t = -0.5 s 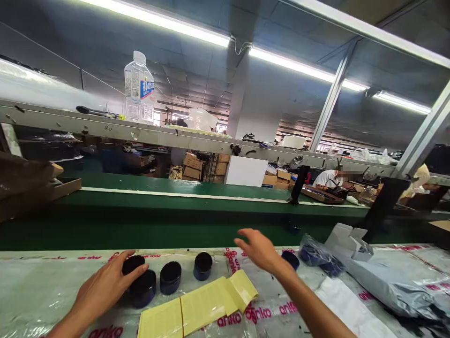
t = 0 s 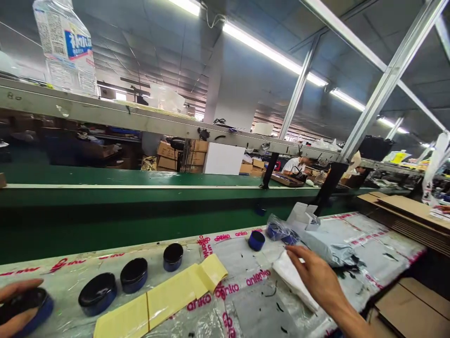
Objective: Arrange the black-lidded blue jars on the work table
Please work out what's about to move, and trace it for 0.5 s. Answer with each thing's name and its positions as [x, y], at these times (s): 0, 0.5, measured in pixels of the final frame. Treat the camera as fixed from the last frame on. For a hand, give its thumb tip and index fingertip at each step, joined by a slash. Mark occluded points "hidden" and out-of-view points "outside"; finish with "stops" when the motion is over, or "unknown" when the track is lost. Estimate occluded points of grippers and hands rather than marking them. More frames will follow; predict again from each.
black-lidded blue jar: [57, 298] [18, 332]
right hand: [285, 253]/[280, 251] [262, 286]/[257, 279]

